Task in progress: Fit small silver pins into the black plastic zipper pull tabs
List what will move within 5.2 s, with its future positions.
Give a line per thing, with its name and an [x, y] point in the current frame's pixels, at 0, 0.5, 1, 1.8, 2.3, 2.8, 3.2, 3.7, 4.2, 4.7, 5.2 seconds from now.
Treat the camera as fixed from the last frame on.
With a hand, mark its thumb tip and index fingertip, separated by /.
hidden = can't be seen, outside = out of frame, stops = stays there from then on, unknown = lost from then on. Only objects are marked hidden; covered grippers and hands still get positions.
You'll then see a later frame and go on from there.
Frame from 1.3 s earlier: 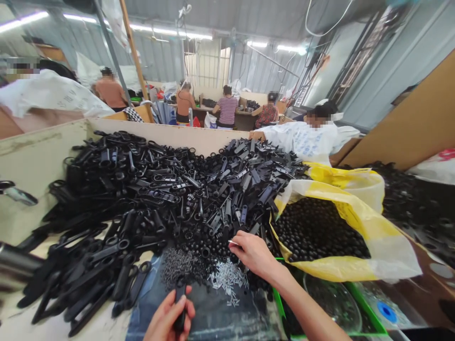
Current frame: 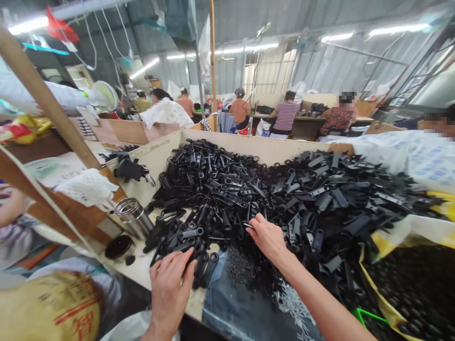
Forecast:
black plastic pull tab with ring end: hidden hidden [258, 227] [255, 261] [263, 291] [263, 308] [254, 319] [238, 314] [238, 315] [244, 330] [237, 318]
left hand: [193, 261]/[193, 250] [196, 249]/[198, 238] [258, 229]/[261, 222] [264, 259]/[267, 252] [270, 304]/[278, 295] [275, 317]/[280, 315] [247, 330]/[258, 306] [247, 326]/[242, 311] [250, 325]/[244, 315] outside/[251, 335] [250, 330]/[246, 322]
right hand: [250, 228]/[250, 228] [255, 223]/[254, 226] [265, 221]/[261, 223] [270, 248]/[262, 242] [276, 282]/[266, 283] [276, 310]/[266, 288] [258, 311]/[252, 300] [247, 298]/[239, 295] [244, 309]/[238, 299] [245, 320]/[242, 318] [257, 305]/[253, 296]

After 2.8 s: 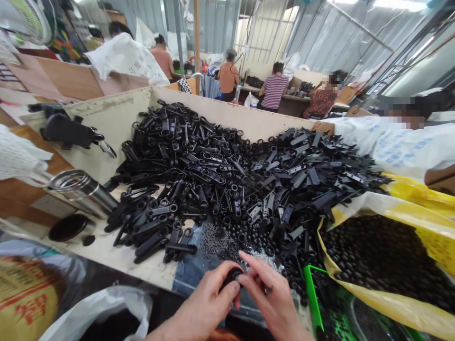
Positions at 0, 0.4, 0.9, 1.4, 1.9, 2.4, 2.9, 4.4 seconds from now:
black plastic pull tab with ring end: [231, 278] [222, 286] [207, 284] [207, 284] [212, 296] [206, 287] [198, 264] [215, 269]
left hand: [241, 285]/[246, 282] [214, 296]/[227, 274] [215, 293]/[212, 280] [217, 293]/[213, 283] [212, 310]/[218, 298] [217, 296]/[214, 289] [204, 264]/[202, 263] [235, 268]/[227, 274]
right hand: [242, 279]/[235, 260] [226, 281]/[222, 269] [216, 271]/[209, 268] [213, 279]/[209, 270] [213, 288]/[211, 286] [226, 275]/[223, 267] [233, 268]/[229, 274] [236, 275]/[229, 280]

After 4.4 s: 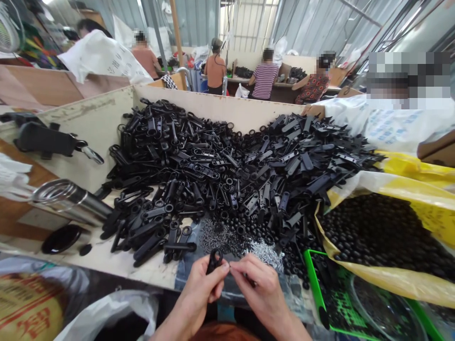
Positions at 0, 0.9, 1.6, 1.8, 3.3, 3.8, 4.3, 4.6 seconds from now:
black plastic pull tab with ring end: [213, 264] [225, 268] [224, 263] [224, 264] [212, 269] stops
thin silver metal pin tool: [229, 266] [240, 264] hidden hidden hidden [226, 268] [222, 269] [221, 271]
left hand: [233, 261]/[226, 268] [235, 282]/[235, 261] [226, 274]/[227, 257] [228, 272]/[234, 272] [219, 262]/[221, 266] stops
right hand: [235, 268]/[228, 273] [244, 265]/[240, 264] [233, 264]/[230, 270] [233, 265]/[230, 273] [239, 275]/[234, 285] [239, 273]/[223, 257] [232, 274]/[220, 270] [232, 278]/[221, 273]

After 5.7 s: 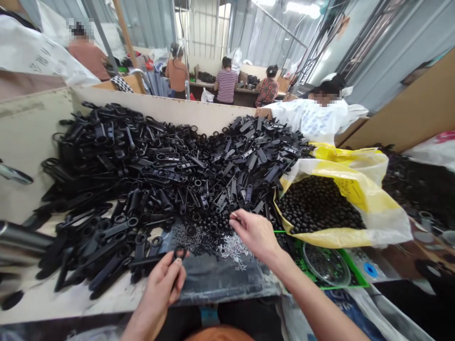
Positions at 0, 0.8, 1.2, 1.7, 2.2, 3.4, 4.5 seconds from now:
black plastic pull tab with ring end: [176, 263] [178, 251] [183, 257] [188, 253] [196, 260] hidden [141, 264]
black plastic pull tab with ring end: hidden hidden hidden hidden hidden [175, 224] [183, 253]
flat black plastic cover piece: hidden [196, 259] [187, 263] [188, 257] [196, 261] hidden [140, 264]
thin silver metal pin tool: [235, 217] hidden hidden hidden hidden [191, 221] [223, 192]
left hand: [184, 257]/[184, 255] [178, 243]/[184, 234] [179, 249]/[184, 240] [190, 251]/[191, 240] [197, 256]/[187, 235] [143, 261]/[144, 239] [191, 240]/[193, 234]
right hand: [233, 222]/[229, 220] [200, 252]/[200, 241] [190, 258]/[192, 260] [192, 256]/[192, 262] [194, 255]/[196, 254] [190, 223]/[192, 225] [222, 195]/[220, 197]

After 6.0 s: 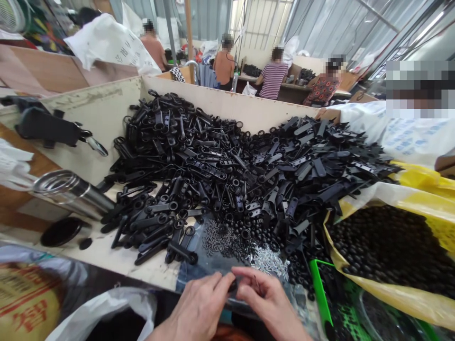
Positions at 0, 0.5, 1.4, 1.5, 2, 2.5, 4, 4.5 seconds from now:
black plastic pull tab with ring end: [232, 287] [210, 285] [205, 264] [206, 259] [200, 258] [198, 266] [222, 266] [228, 277]
thin silver metal pin tool: hidden hidden [232, 267] [233, 263] [223, 255] hidden hidden hidden
left hand: [226, 297]/[237, 283] [219, 294]/[213, 277] [206, 264]/[206, 265] [206, 259]/[208, 257] [209, 255]/[204, 263] [214, 256]/[210, 270] [239, 252]/[229, 264] [238, 264]/[242, 265]
right hand: [234, 285]/[228, 270] [222, 280]/[215, 272] [234, 267]/[229, 270] [235, 264]/[231, 269] [226, 254]/[222, 257] [220, 260]/[217, 265] [239, 260]/[236, 259] [248, 260]/[246, 261]

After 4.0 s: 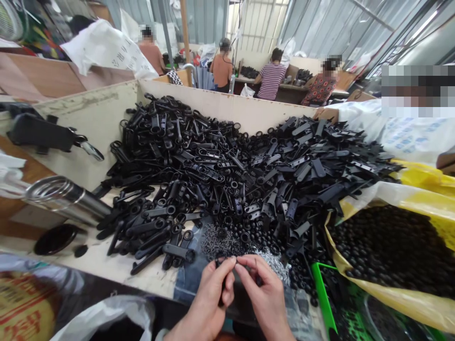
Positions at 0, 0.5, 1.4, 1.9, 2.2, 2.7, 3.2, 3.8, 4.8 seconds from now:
black plastic pull tab with ring end: [221, 273] [227, 284] [224, 277] [225, 272] [217, 267] [217, 267] [217, 269] [211, 259] [206, 244]
thin silver metal pin tool: hidden hidden hidden hidden hidden [223, 271] [245, 253] [269, 232] hidden
left hand: [239, 257]/[229, 270] [237, 271]/[242, 271] [227, 290]/[220, 263] [226, 278]/[225, 267] [224, 267]/[225, 276] [225, 266]/[223, 264] [226, 266]/[219, 264] [224, 257]/[215, 249] [207, 239]/[211, 237]
right hand: [239, 265]/[236, 265] [248, 266]/[246, 267] [237, 274]/[232, 273] [236, 276]/[229, 281] [239, 282]/[225, 268] [239, 283]/[221, 268] [229, 287]/[221, 269] [267, 239]/[261, 228] [232, 264]/[229, 269]

